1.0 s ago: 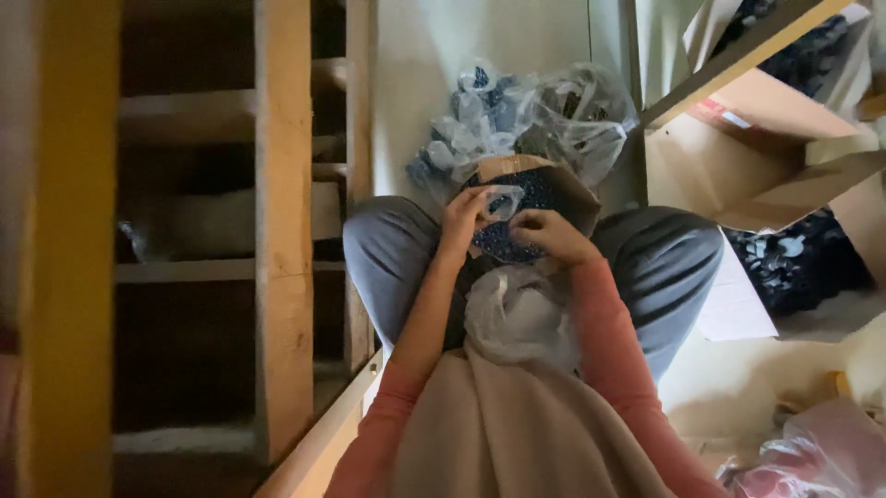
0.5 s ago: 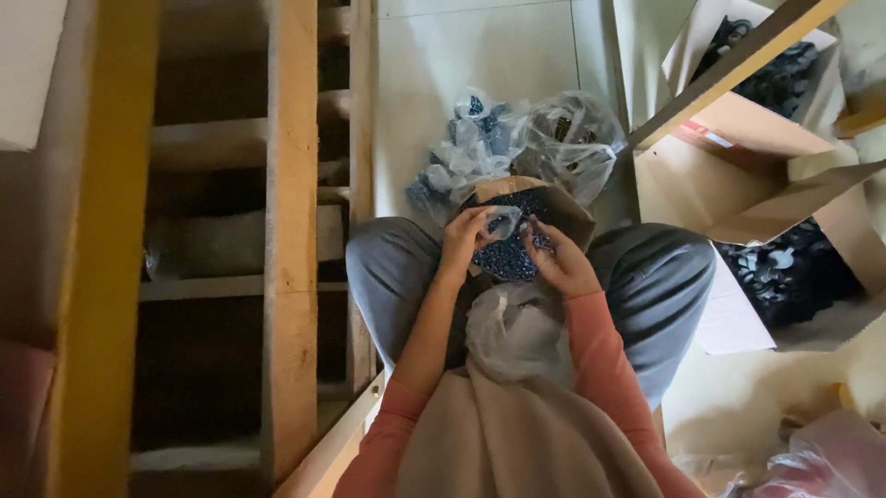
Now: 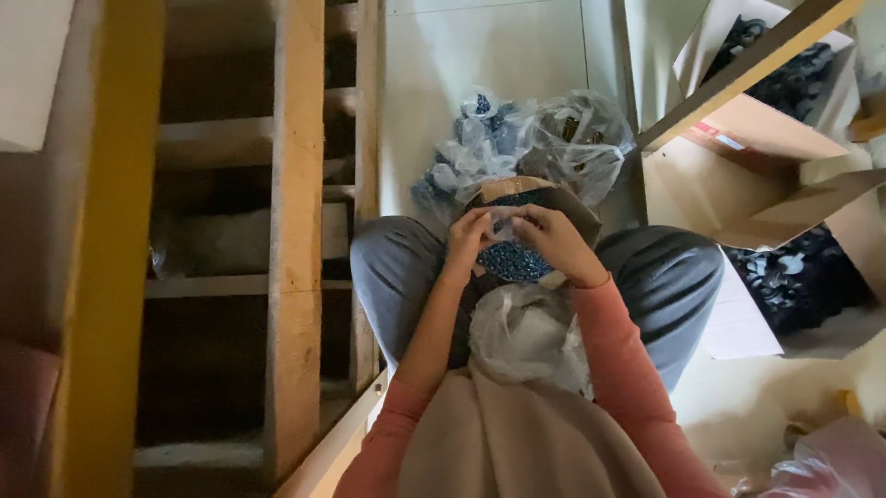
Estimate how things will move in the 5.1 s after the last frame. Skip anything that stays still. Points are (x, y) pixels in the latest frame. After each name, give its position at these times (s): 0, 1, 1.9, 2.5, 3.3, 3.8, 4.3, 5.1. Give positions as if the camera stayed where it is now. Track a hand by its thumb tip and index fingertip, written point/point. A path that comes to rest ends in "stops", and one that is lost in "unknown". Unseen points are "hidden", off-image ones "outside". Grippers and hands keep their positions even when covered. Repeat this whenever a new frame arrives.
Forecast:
right hand: (510, 221)/(504, 214) (499, 211)/(506, 210) (521, 202)/(512, 198) (509, 221)/(502, 201) (539, 200)/(519, 196) (517, 202)/(496, 198) (500, 216)/(487, 197) (504, 220)/(501, 176)

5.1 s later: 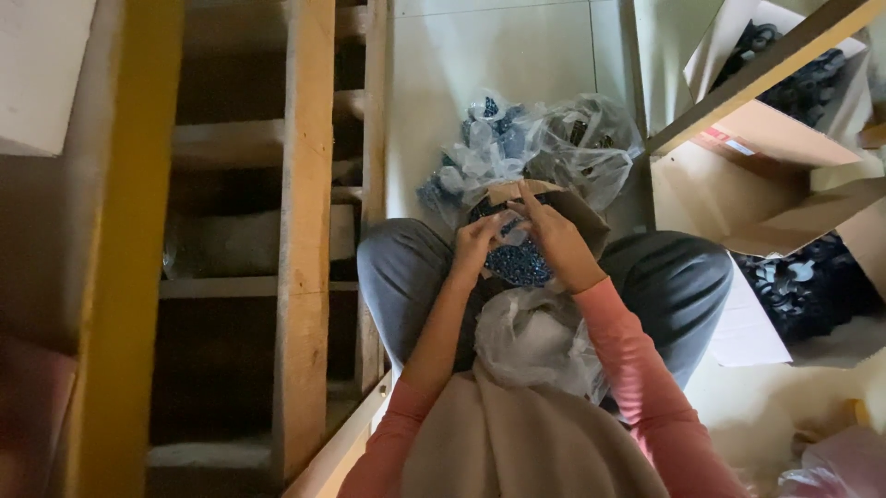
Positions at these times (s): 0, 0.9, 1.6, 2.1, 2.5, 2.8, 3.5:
small clear plastic bag: (512, 230) (512, 228) (511, 227) (520, 219) (523, 212) (522, 217) (516, 227)
left hand: (502, 212)/(510, 228) (501, 213)/(511, 220) (498, 214)/(507, 224) (504, 205)/(510, 203) (504, 194)/(516, 201) (509, 202)/(518, 201) (501, 217)/(511, 210)
right hand: (515, 225)/(513, 181) (519, 209)/(506, 201) (524, 209)/(511, 189) (533, 258)/(527, 250) (509, 275)/(508, 245) (506, 269)/(505, 252) (559, 239)/(548, 235)

